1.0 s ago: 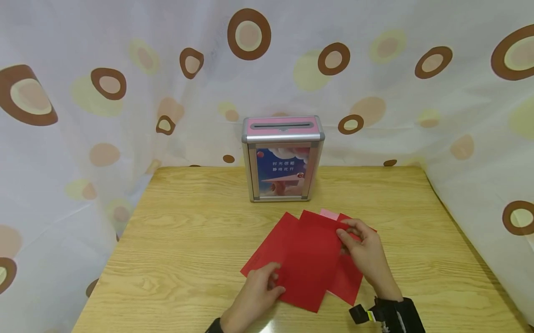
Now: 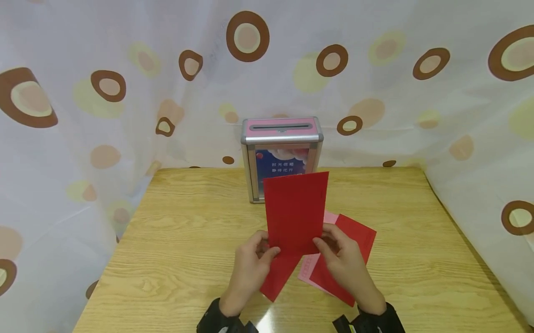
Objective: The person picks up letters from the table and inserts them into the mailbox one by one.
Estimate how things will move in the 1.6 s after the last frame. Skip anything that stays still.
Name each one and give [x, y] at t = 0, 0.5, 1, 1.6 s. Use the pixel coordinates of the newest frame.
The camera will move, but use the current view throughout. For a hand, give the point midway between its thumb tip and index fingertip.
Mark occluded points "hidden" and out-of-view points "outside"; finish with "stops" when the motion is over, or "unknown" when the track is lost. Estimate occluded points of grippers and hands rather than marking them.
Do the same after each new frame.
red envelope: [295, 214] [297, 186] [304, 135] hidden
left hand: [285, 243] [282, 210] [281, 160] unknown
right hand: [316, 233] [312, 212] [315, 164] unknown

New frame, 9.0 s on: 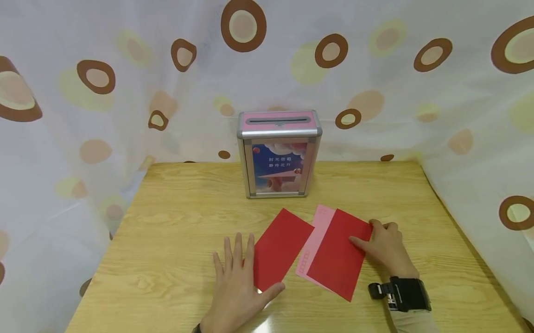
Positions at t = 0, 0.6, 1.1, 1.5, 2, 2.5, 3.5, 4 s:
red envelope: [340, 253] [335, 256] [332, 254] [326, 260] [306, 260] [292, 240] [278, 191] [279, 148]
left hand: [274, 254] [275, 257] [275, 257] [287, 261] [290, 276] [286, 268] [276, 193] [266, 144]
right hand: [362, 229] [365, 232] [366, 227] [353, 224] [333, 224] [316, 231] [302, 196] [305, 151]

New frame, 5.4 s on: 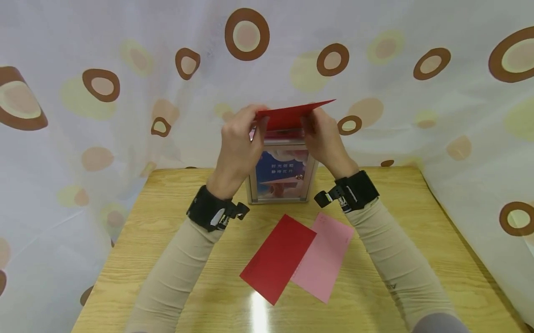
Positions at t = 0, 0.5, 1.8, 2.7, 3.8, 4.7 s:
red envelope: [286, 117] [287, 118] [288, 118] [285, 120] [282, 124] [279, 129]
left hand: [275, 116] [279, 115] [276, 109] [270, 114] [266, 122] [268, 134]
right hand: [305, 115] [306, 119] [321, 108] [316, 110] [308, 118] [300, 127]

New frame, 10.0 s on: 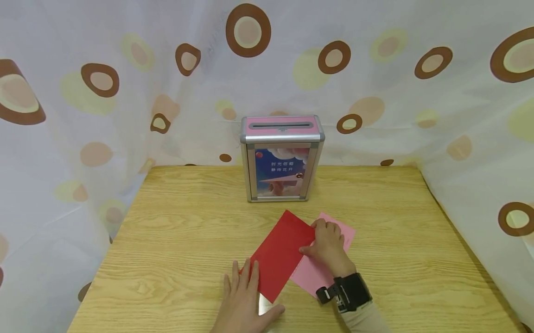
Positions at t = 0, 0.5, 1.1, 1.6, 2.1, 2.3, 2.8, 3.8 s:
red envelope: [279, 254] [281, 252] [281, 261] [286, 246] [287, 228] [292, 225] [291, 219] [298, 132]
left hand: [276, 277] [264, 267] [268, 264] [275, 258] [278, 243] [282, 241] [281, 211] [278, 134]
right hand: [312, 234] [314, 226] [310, 225] [307, 226] [301, 234] [303, 233] [304, 222] [324, 127]

